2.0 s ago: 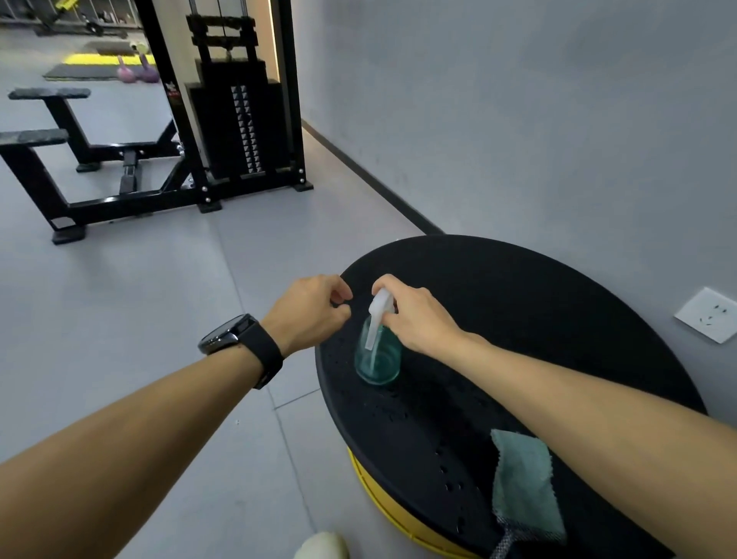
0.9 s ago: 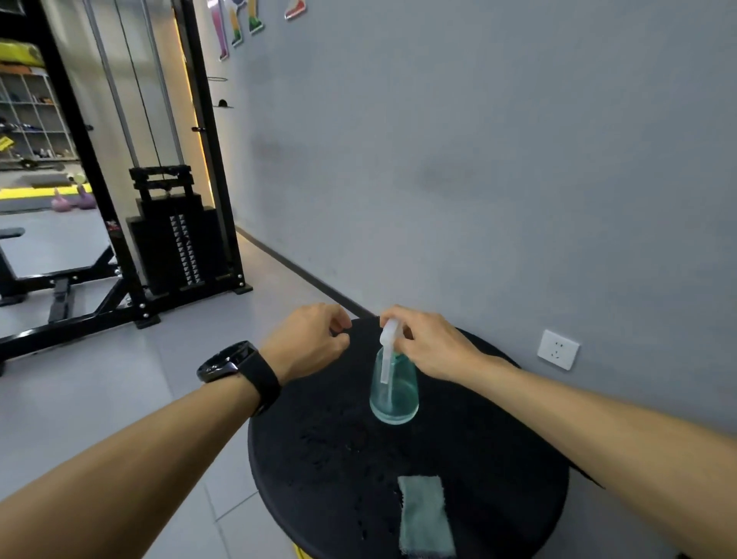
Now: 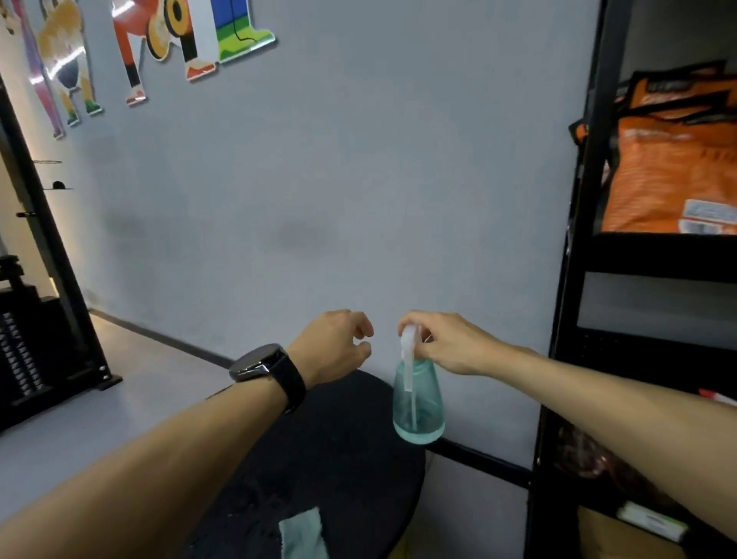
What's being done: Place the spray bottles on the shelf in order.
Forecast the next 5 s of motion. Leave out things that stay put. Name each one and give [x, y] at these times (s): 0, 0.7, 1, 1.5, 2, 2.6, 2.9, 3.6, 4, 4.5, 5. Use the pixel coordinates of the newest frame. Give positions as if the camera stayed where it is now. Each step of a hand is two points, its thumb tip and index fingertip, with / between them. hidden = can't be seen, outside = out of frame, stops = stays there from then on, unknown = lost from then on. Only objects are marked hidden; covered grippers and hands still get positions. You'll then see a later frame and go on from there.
teal spray bottle: [418, 395] [605, 404] [701, 403] outside outside outside outside outside outside outside outside
left hand: [368, 337]/[371, 329] [561, 329]/[562, 319] [646, 342]/[647, 331] outside outside outside [733, 376]/[736, 372] [731, 375]/[734, 370] [717, 365]/[719, 359] [671, 344]/[671, 339] [619, 365]/[623, 350]
right hand: [412, 347]/[399, 338] [600, 340]/[593, 325] [707, 333]/[699, 313] outside outside outside outside outside outside outside [697, 377]/[672, 363]

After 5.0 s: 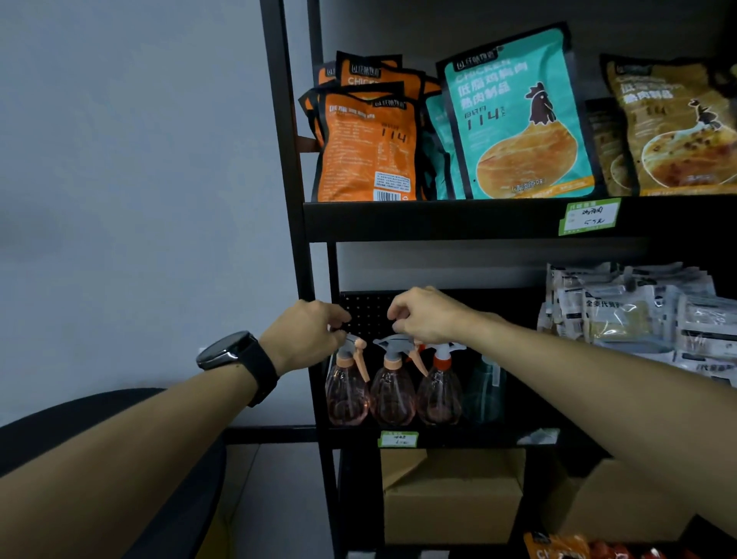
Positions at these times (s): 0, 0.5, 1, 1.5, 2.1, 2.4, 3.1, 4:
left hand: [344, 324]/[351, 309] [355, 338]/[362, 332] [355, 341]/[358, 341] [349, 344]/[353, 344] [350, 346]/[352, 346] [352, 340]/[354, 323] [346, 343]/[348, 353] [347, 344]/[350, 350]
right hand: [398, 319]/[387, 311] [409, 326]/[395, 319] [414, 329]/[401, 324] [417, 336]/[404, 326] [415, 337]/[403, 328] [412, 336]/[403, 330] [392, 339]/[389, 335] [386, 341]/[389, 342]

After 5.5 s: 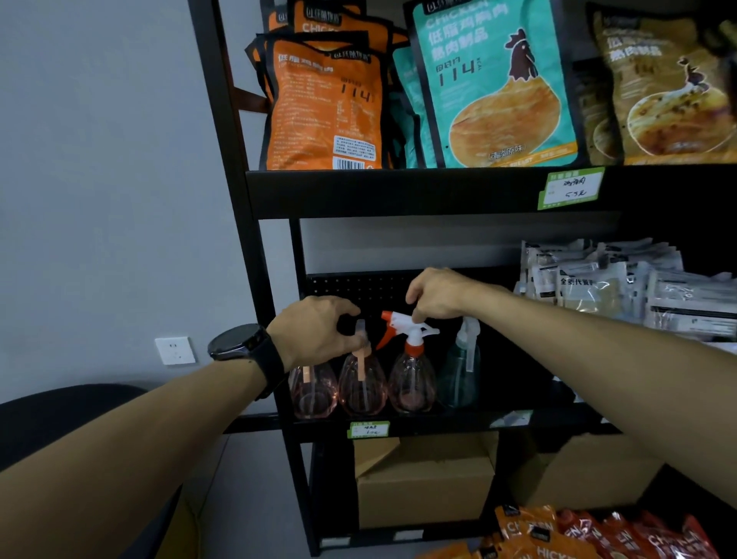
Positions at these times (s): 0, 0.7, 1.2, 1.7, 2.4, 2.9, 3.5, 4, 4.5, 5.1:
left hand: [370, 330]/[360, 301] [367, 340]/[370, 319] [366, 338]/[369, 320] [366, 341]/[368, 322] [363, 339]/[368, 322] [355, 339]/[371, 307] [338, 338]/[362, 308] [365, 340]/[366, 327] [366, 336]/[368, 321] [368, 338]/[368, 321]
right hand: [414, 317]/[407, 302] [420, 332]/[405, 325] [419, 330]/[404, 324] [418, 330]/[405, 326] [417, 323]/[405, 331] [397, 295]/[413, 305] [388, 333]/[409, 335] [398, 338]/[409, 336] [413, 336]/[413, 340] [414, 340]/[413, 340]

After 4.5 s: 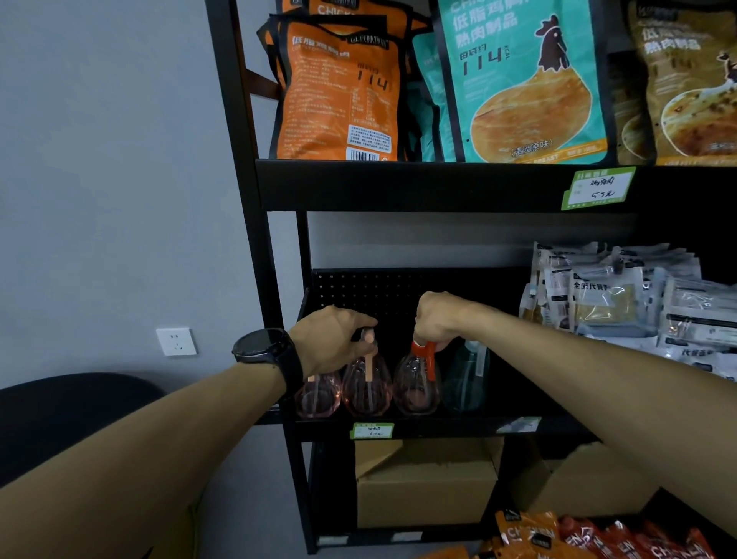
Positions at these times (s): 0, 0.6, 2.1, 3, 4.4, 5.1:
left hand: [374, 336]/[375, 320] [376, 338]/[376, 320] [442, 338]/[447, 320] [436, 342]/[447, 311] [373, 334]/[377, 305] [312, 332]/[311, 339]
right hand: [423, 337]/[422, 341] [423, 342]/[422, 341] [473, 324]/[485, 332] [471, 314]/[481, 331] [419, 342]/[410, 310] [362, 339]/[369, 341]

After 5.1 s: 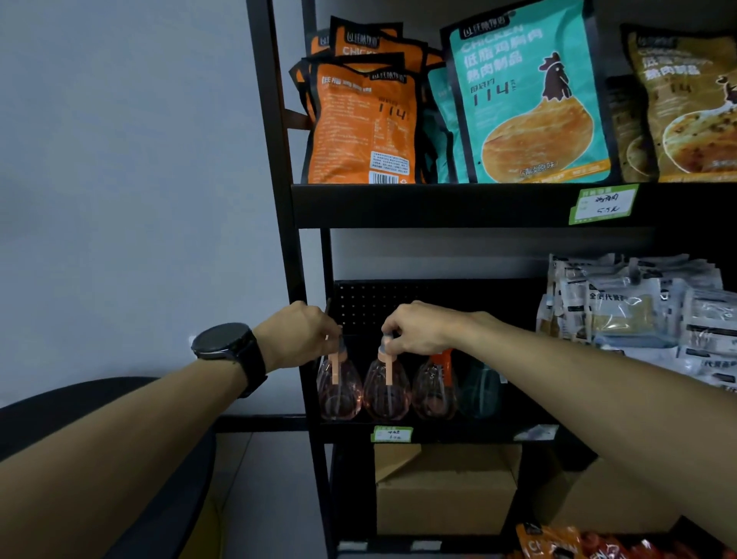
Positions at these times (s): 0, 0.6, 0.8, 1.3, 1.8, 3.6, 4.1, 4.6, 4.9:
left hand: [337, 337]/[336, 344] [332, 332]/[340, 338] [334, 331]/[341, 335] [332, 332]/[341, 337] [341, 329]/[348, 328] [386, 322]/[395, 328] [376, 317]/[389, 319] [373, 315]/[386, 314] [362, 309]/[377, 307]
right hand: [383, 345]/[390, 347] [385, 345]/[387, 348] [384, 343]/[385, 345] [384, 345]/[378, 327] [385, 323]/[390, 302] [500, 326]/[505, 335] [501, 340]/[502, 338] [493, 332]/[500, 330] [486, 299]/[501, 311]

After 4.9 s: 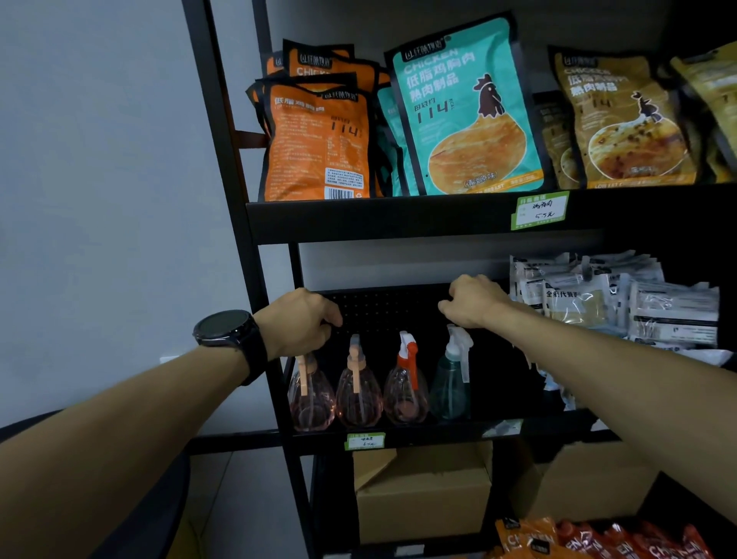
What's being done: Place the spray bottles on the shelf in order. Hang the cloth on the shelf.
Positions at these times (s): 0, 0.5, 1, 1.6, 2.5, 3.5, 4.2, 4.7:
left hand: [325, 320]/[340, 317] [300, 309]/[311, 284] [194, 315]/[199, 283] outside outside outside outside outside
right hand: [445, 303]/[459, 314] [364, 304]/[375, 284] [247, 300]/[262, 300] outside/[35, 381] outside outside outside outside

